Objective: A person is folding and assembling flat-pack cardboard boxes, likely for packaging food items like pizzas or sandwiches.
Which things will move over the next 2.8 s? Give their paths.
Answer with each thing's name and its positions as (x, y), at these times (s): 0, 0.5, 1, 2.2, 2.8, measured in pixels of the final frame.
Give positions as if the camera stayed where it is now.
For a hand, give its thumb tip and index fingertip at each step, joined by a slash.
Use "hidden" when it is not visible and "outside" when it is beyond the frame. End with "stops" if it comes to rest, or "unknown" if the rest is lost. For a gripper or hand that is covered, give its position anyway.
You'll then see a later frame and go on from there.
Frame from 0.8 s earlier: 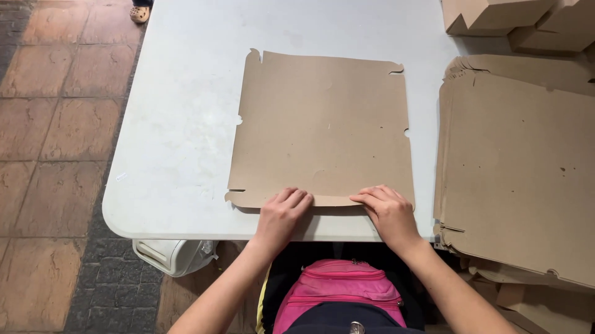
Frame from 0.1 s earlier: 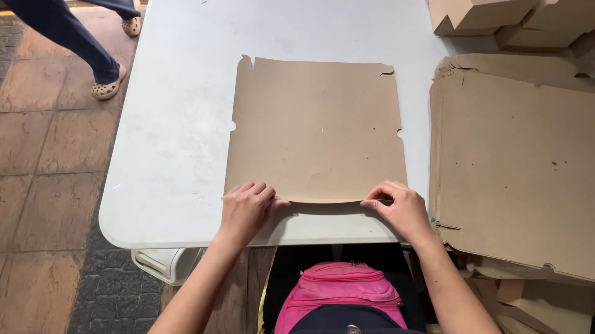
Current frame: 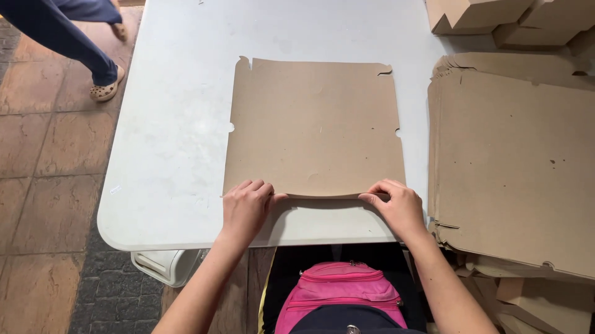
left hand: (281, 196)/(267, 199) (328, 222)/(332, 192) (360, 237)/(338, 185) (289, 229)/(254, 186) (291, 218)/(250, 184)
right hand: (361, 195)/(367, 197) (354, 186)/(371, 185) (353, 192)/(365, 181) (328, 232)/(339, 194) (343, 227)/(357, 195)

